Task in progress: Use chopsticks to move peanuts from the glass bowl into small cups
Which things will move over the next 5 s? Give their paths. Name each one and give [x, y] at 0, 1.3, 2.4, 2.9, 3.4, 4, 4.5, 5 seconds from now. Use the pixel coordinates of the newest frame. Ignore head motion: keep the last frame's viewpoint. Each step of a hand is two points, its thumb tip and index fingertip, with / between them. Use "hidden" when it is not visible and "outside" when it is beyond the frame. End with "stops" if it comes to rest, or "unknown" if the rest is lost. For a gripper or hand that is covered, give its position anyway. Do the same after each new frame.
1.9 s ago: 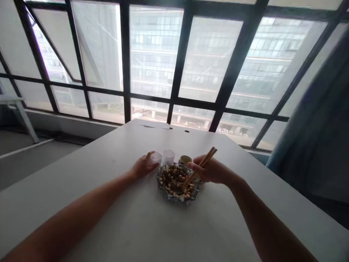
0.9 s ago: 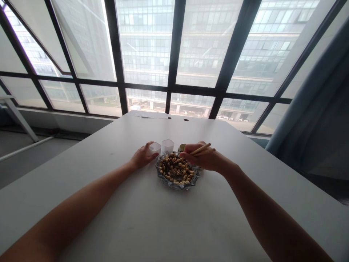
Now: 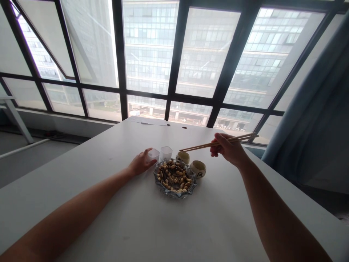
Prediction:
wooden chopsticks: [218, 143] [212, 147] [212, 147] [202, 150] [208, 148] [195, 155] [192, 160] [193, 165]
left hand: [156, 161]/[152, 149] [154, 161]/[153, 147] [170, 154]/[167, 142] [171, 157]/[175, 142] [171, 155]/[171, 142] [152, 153]/[148, 146] [154, 160]/[149, 148] [154, 160]/[150, 148]
right hand: [215, 134]/[213, 143] [200, 144]/[204, 154] [201, 144]/[204, 153] [191, 146]/[194, 154] [199, 140]/[197, 152] [185, 149]/[190, 159] [179, 155]/[188, 165] [181, 157]/[190, 169]

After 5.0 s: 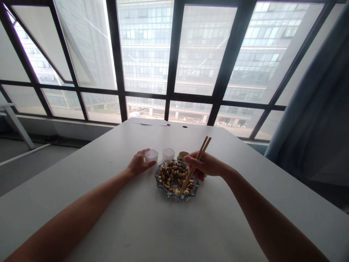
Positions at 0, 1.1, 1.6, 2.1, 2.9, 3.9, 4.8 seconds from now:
wooden chopsticks: [195, 165] [196, 158] [198, 159] [201, 156] [200, 157] [195, 161] [196, 158]
right hand: [183, 158]/[192, 170] [182, 155]/[191, 165] [187, 154]/[195, 164] [187, 154]/[196, 163] [187, 153]/[195, 162] [182, 162]/[191, 167] [182, 157]/[192, 163]

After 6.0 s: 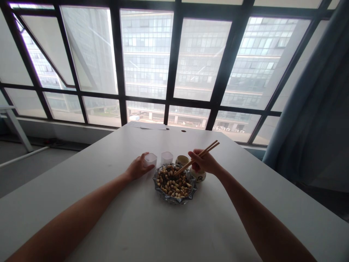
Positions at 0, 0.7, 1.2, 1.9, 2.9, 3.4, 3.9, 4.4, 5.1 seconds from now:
wooden chopsticks: [197, 158] [193, 160] [194, 161] [190, 163] [188, 166] [189, 163] [197, 155] [202, 151] [201, 152]
right hand: [188, 153]/[193, 161] [183, 155]/[189, 163] [185, 155]/[190, 163] [175, 164]/[185, 170] [174, 168]/[185, 172] [175, 164]/[184, 169] [193, 147]/[194, 156] [201, 142]/[201, 151] [201, 142]/[201, 151]

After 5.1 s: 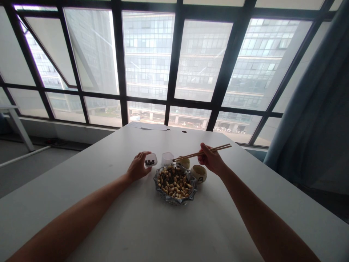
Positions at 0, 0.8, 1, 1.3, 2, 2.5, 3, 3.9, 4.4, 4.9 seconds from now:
wooden chopsticks: [202, 153] [189, 162] [196, 163] [196, 163] [195, 158] [193, 161] [202, 152] [205, 152] [208, 150] [208, 150]
left hand: [149, 166]/[151, 153] [154, 169]/[155, 156] [155, 168]/[154, 155] [154, 168]/[153, 155] [154, 168]/[153, 155] [155, 168]/[153, 155] [154, 168]/[153, 155] [153, 166]/[152, 154] [165, 161]/[163, 146] [167, 157]/[169, 149]
right hand: [201, 143]/[201, 152] [185, 152]/[180, 164] [186, 152]/[191, 168] [186, 151]/[190, 168] [184, 151]/[188, 163] [182, 158]/[188, 168] [196, 140]/[196, 153] [196, 144]/[195, 156] [200, 142]/[198, 153] [199, 143]/[198, 153]

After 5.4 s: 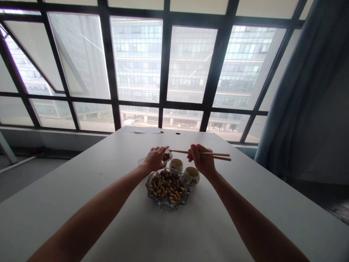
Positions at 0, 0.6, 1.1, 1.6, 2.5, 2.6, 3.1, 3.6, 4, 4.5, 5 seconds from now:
wooden chopsticks: [200, 154] [198, 154] [187, 163] [194, 154] [186, 159] [183, 163] [180, 166] [181, 167] [182, 167] [194, 154] [186, 162]
translucent plastic cup: [142, 164] [142, 164] [142, 164] [137, 165] [135, 165] stops
translucent plastic cup: [166, 156] [163, 159] [161, 162] stops
glass bowl of peanuts: [167, 188] [167, 188] [167, 188] [167, 188] [168, 199] [168, 204] stops
left hand: [166, 162]/[170, 147] [167, 163]/[164, 148] [155, 164]/[151, 156] [148, 168]/[144, 158] stops
right hand: [191, 146]/[189, 155] [189, 145]/[188, 160] [177, 156]/[182, 168] [185, 147]/[186, 158] [177, 155]/[181, 165] [174, 160]/[180, 168] [170, 163]/[175, 171] [171, 163]/[177, 170] [171, 164]/[178, 172] [190, 144]/[191, 152] [178, 156]/[183, 165]

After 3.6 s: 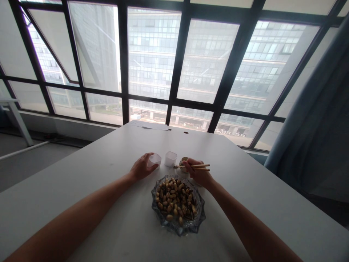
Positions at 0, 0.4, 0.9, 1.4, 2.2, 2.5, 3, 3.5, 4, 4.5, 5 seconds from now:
wooden chopsticks: [193, 167] [194, 167] [208, 155] [200, 163] [200, 162] [201, 161] [200, 162] [200, 160] [208, 153] [214, 158] [224, 151]
glass bowl of peanuts: [178, 204] [178, 204] [178, 204] [178, 204] [179, 193] [180, 187] stops
right hand: [183, 162]/[188, 170] [184, 163]/[189, 171] [205, 145]/[204, 153] [193, 156]/[196, 166] [191, 157]/[197, 166] [190, 157]/[196, 166] [189, 158]/[193, 168] [190, 153]/[193, 163] [206, 141]/[204, 152] [197, 155]/[202, 167] [215, 140]/[210, 151]

